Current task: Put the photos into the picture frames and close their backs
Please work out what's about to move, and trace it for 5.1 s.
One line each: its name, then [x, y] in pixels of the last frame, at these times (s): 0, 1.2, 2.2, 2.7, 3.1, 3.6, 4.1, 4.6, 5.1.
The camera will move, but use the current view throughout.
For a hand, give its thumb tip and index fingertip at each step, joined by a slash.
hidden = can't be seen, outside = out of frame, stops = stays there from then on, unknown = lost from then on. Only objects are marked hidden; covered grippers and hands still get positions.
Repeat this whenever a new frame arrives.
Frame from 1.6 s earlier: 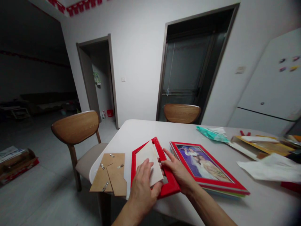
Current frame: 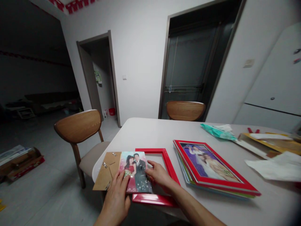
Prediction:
wedding photo of couple with red dress: [135, 172] [152, 166] [158, 169] [155, 168] [154, 171] [156, 171] [156, 171] hidden hidden
brown frame backing board: [109, 170] [109, 170] [109, 170] [109, 170] [109, 170] [115, 172] [122, 167] [154, 168] [152, 168]
left hand: [124, 194]/[130, 175] [138, 173]/[136, 163] [147, 191]/[148, 179] [148, 190]/[150, 181] [154, 194]/[152, 179] [108, 193]/[109, 176] [115, 186]/[115, 176] [148, 189]/[150, 181] [152, 203]/[151, 191]
right hand: [145, 170]/[142, 162] [163, 160]/[159, 154] [167, 160]/[161, 158] [163, 159]/[161, 159] [159, 165]/[163, 157] [137, 178]/[136, 171] [133, 183]/[131, 170] [166, 185]/[162, 174] [165, 184]/[159, 177]

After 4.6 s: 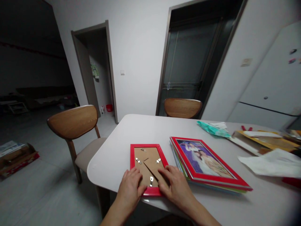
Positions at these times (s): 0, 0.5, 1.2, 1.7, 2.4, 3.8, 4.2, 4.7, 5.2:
red picture frame: [150, 168] [149, 168] [148, 169] [149, 169] [147, 170] [164, 152] [218, 150] [210, 155] [154, 135]
wedding photo of couple with red dress: hidden hidden hidden hidden hidden hidden [212, 149] [205, 154] [154, 134]
brown frame backing board: [150, 166] [149, 166] [147, 167] [148, 168] [147, 167] [153, 146] hidden hidden hidden
stack of frames with purple photo: [205, 163] [205, 163] [205, 163] [205, 163] [205, 163] [205, 163] [205, 163] [204, 167] [153, 145]
left hand: [144, 186]/[145, 178] [147, 199]/[146, 187] [144, 196]/[143, 179] [144, 197]/[141, 177] [143, 200]/[142, 175] [160, 175]/[151, 165] [197, 163]/[183, 147] [195, 181]/[183, 157] [139, 151]/[137, 138]
right hand: [161, 181]/[158, 170] [160, 180]/[155, 173] [153, 184]/[148, 179] [157, 165]/[156, 169] [135, 165]/[136, 170] [157, 163]/[149, 164] [217, 146]/[207, 142] [233, 165]/[218, 158] [165, 141]/[160, 138]

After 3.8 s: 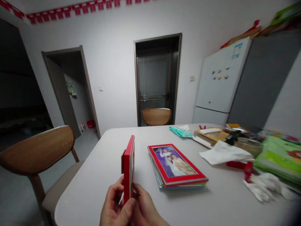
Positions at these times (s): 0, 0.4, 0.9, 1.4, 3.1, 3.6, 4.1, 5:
red picture frame: [129, 168] [169, 155] [171, 161] [130, 151] hidden [130, 151] [143, 173] [138, 205]
wedding photo of couple with red dress: hidden [169, 155] [171, 160] [130, 149] hidden [131, 150] [149, 173] hidden
brown frame backing board: [123, 163] hidden hidden hidden hidden hidden hidden [137, 203]
stack of frames with purple photo: [174, 166] [174, 166] [173, 172] [131, 160] [126, 152] stops
left hand: [129, 193]/[123, 184] [161, 170]/[152, 157] [168, 188]/[157, 166] [119, 170]/[116, 156] [112, 145]/[121, 163] unknown
right hand: [131, 180]/[124, 183] [177, 150]/[171, 148] [192, 164]/[183, 160] [141, 153]/[137, 151] unknown

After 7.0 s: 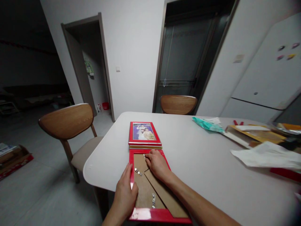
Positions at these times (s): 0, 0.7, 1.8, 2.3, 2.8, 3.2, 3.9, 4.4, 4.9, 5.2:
red picture frame: [153, 183] [152, 182] [157, 185] [157, 185] [157, 183] [161, 184] [162, 183] [166, 183] stops
wedding photo of couple with red dress: hidden hidden [156, 182] [156, 182] [157, 181] [156, 177] [145, 174] [140, 180] [141, 180] [140, 173]
brown frame backing board: [152, 181] [153, 180] [119, 175] [115, 173] stops
left hand: [133, 182]/[132, 164] [134, 182]/[133, 164] [108, 166]/[110, 164] [107, 168]/[104, 158] [149, 199]/[147, 178] [174, 182]/[157, 154] [148, 168]/[143, 146] [121, 178]/[120, 164] [139, 211]/[146, 184] [139, 193]/[146, 169]
right hand: [146, 158]/[145, 159] [153, 201]/[149, 200] [162, 169]/[160, 162] [162, 176]/[154, 176] [172, 169]/[168, 157] [172, 161]/[173, 145] [171, 162]/[171, 148] [176, 164]/[173, 156] [154, 171]/[152, 161] [149, 161]/[143, 156]

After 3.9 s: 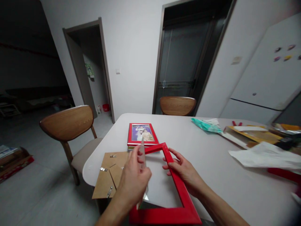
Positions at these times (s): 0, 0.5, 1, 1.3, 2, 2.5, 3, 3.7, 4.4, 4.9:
wedding photo of couple with red dress: [142, 173] [138, 180] [139, 180] [137, 172] [169, 176] [163, 181] [160, 180] [161, 181] hidden hidden
brown frame backing board: [112, 174] [112, 174] [112, 174] [112, 174] [112, 174] [112, 174] [112, 174] [112, 174] [157, 179] [155, 178]
left hand: [145, 168]/[141, 147] [120, 178]/[119, 164] [137, 210]/[144, 183] [137, 192]/[144, 169] [147, 183]/[143, 168] [155, 211]/[154, 184] [161, 214]/[157, 188] [102, 193]/[107, 178] [156, 209]/[156, 187] [154, 225]/[153, 192]
right hand: [169, 162]/[168, 148] [174, 165]/[171, 157] [152, 171]/[150, 162] [146, 161]/[141, 156] [174, 162]/[170, 152] [168, 165]/[163, 156] [162, 167]/[167, 161] [117, 193]/[119, 176] [175, 197]/[167, 183] [168, 179]/[163, 172]

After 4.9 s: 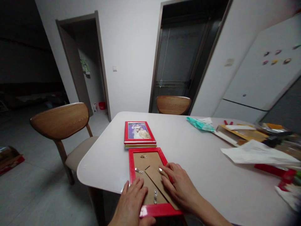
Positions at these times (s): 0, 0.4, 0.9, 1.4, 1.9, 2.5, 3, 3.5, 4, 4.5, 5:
red picture frame: [151, 179] [152, 178] [153, 178] [151, 180] [150, 180] [152, 180] [153, 182] [144, 170] [152, 179] [154, 182] [199, 173]
wedding photo of couple with red dress: hidden hidden hidden hidden hidden hidden hidden [147, 168] [152, 178] [154, 180] [198, 172]
left hand: [149, 224]/[149, 190] [149, 219]/[147, 191] [148, 221]/[147, 203] [147, 224]/[146, 204] [146, 222]/[145, 204] [147, 225]/[145, 202] [160, 216]/[159, 202] [145, 191]/[142, 176] [133, 206]/[125, 182] [144, 225]/[137, 184] [183, 203]/[179, 181]
right hand: [163, 177]/[158, 170] [167, 173]/[162, 175] [141, 173]/[138, 174] [149, 186]/[143, 185] [160, 202]/[151, 207] [143, 153]/[144, 156] [158, 153]/[157, 153] [154, 163]/[150, 157] [163, 163]/[164, 151] [167, 169]/[164, 157] unknown

